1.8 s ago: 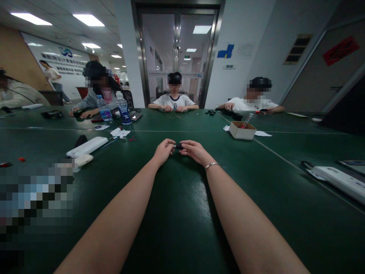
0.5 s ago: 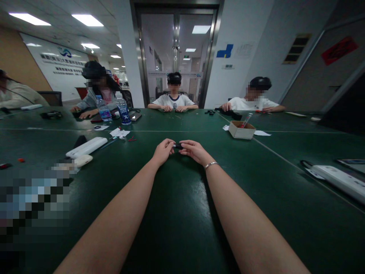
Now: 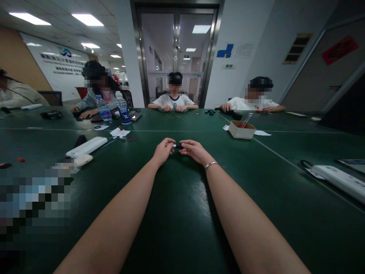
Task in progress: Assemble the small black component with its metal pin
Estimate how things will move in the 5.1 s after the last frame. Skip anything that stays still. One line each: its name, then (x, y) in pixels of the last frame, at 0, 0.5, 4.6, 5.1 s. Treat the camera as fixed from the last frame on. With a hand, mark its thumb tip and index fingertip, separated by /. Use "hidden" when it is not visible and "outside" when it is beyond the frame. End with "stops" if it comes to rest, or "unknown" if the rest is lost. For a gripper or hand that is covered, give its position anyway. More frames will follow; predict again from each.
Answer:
left hand: (172, 144)/(175, 143) (170, 144)/(174, 143) (181, 149)/(180, 150) (181, 149)/(180, 149)

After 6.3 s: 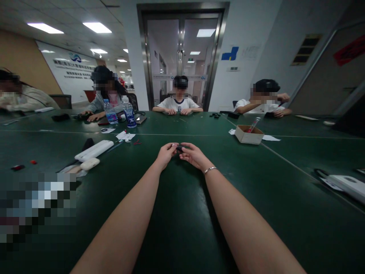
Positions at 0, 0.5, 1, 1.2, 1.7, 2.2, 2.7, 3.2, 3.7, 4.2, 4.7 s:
left hand: (178, 145)/(178, 144) (175, 147)/(177, 144) (176, 146)/(176, 145) (176, 146)/(176, 146) (176, 145)/(175, 148) (176, 144)/(174, 151) (175, 143)/(174, 152) (173, 143)/(172, 155) (173, 142)/(173, 155) (175, 144)/(176, 153) (174, 142)/(176, 155)

